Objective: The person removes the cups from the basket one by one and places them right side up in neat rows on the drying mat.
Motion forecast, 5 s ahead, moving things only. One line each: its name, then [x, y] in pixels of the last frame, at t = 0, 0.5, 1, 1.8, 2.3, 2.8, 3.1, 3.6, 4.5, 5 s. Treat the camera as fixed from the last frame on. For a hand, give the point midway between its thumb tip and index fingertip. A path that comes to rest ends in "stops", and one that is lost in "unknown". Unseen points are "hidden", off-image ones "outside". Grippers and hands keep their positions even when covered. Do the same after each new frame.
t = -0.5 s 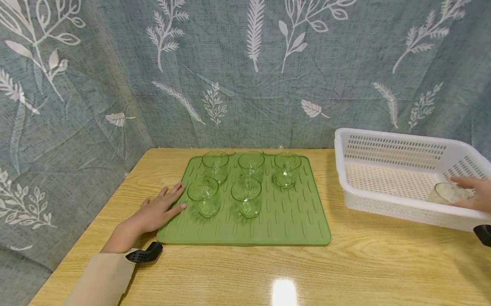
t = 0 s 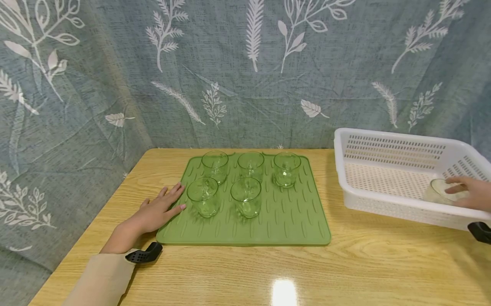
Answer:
clear green glass cup: [441, 193] [437, 191] [438, 183] [451, 171] [439, 165] [419, 162] [400, 162] [360, 168] [298, 193] [290, 202]

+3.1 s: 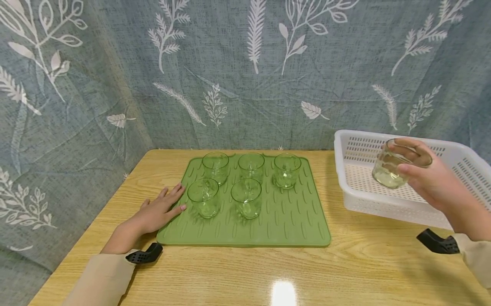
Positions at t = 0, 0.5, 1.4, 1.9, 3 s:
clear green glass cup: [400, 164] [361, 170] [300, 194] [291, 203] [291, 205]
right hand: [379, 152] [340, 160] [281, 188] [274, 196] [277, 197]

